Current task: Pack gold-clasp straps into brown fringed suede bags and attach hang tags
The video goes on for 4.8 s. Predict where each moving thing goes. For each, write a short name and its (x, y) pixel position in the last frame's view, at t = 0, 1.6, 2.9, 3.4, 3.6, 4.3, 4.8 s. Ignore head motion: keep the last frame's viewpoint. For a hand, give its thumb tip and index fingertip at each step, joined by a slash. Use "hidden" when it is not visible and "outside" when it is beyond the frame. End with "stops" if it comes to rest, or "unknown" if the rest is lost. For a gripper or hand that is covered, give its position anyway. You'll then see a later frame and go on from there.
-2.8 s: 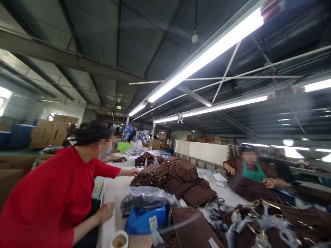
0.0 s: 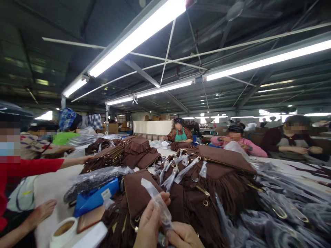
plastic-wrapped coiled strap with gold clasp: (165, 220) (165, 236) outside outside outside outside outside
left hand: (159, 207)/(165, 200) (163, 225)/(169, 238) (169, 238)/outside (179, 242)/(190, 245) (175, 241)/(183, 242) (170, 239)/(179, 239) (171, 241)/outside
right hand: (163, 230)/(171, 247) (171, 225)/(173, 244) (169, 214)/(178, 233) (175, 216)/(179, 229) (170, 236)/(172, 244) (175, 231)/(174, 238) outside

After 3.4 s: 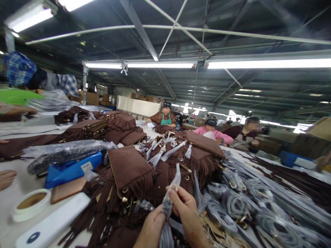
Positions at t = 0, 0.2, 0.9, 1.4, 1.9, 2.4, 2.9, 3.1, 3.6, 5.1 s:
plastic-wrapped coiled strap with gold clasp: (167, 220) (165, 221) (163, 220) (162, 220) (164, 219) (163, 218) (158, 223) (160, 223) (160, 224) (161, 220)
left hand: (168, 210)/(175, 211) (163, 209)/(168, 208) (158, 207)/(165, 206) (159, 209)/(164, 214) (161, 207)/(162, 215) (158, 209)/(162, 217) (156, 201)/(157, 207) (158, 203)/(159, 210) (159, 203)/(160, 207) (160, 205)/(160, 217)
right hand: (169, 190)/(168, 200) (161, 206)/(160, 211) (165, 202)/(163, 206) (163, 217)/(164, 227) (167, 210)/(165, 212) (163, 205)/(163, 214) (168, 200)/(165, 205) (160, 200)/(158, 207) (161, 201)/(161, 212) unknown

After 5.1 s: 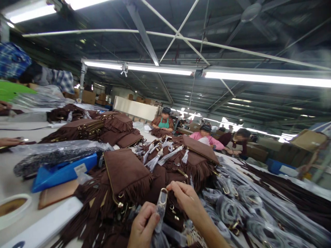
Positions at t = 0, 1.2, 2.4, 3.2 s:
plastic-wrapped coiled strap with gold clasp: (159, 227) (162, 232) (158, 236) (162, 239)
left hand: (158, 211)/(157, 224) (161, 212)/(164, 218) (153, 209)/(158, 215) (155, 214)/(161, 219)

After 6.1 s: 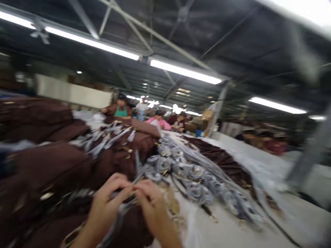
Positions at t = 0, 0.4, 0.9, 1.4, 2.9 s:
plastic-wrapped coiled strap with gold clasp: (122, 210) (96, 231) hidden hidden outside
brown fringed suede bag with gold zipper: (78, 231) (78, 231) outside outside outside
left hand: (140, 177)/(139, 180) (112, 195)/(114, 195) outside (81, 231)/(80, 239) outside
right hand: (140, 187)/(133, 189) (124, 193)/(122, 199) unknown

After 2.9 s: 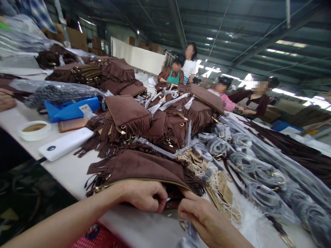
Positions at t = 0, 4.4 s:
brown fringed suede bag with gold zipper: (145, 178) (153, 174)
left hand: (152, 208)/(157, 218) (173, 174)/(175, 180)
right hand: (183, 211)/(186, 226) (183, 193)/(178, 198)

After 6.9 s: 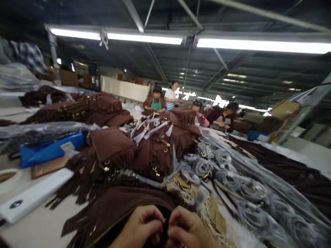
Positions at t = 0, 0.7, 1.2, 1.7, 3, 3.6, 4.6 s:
brown fringed suede bag with gold zipper: (122, 210) (122, 210) (122, 210) (122, 210) (122, 210) (122, 210) (129, 232)
left hand: (164, 230)/(164, 231) (163, 233)/(165, 242) (163, 233)/(163, 242) (162, 227)/(160, 236) (161, 239)/(161, 244) (161, 244)/outside (102, 239)/(112, 240)
right hand: (164, 233)/(170, 236) (170, 226)/(173, 234) (168, 227)/(170, 234) (167, 225)/(171, 226) (169, 238)/(172, 240) (171, 243)/outside unknown

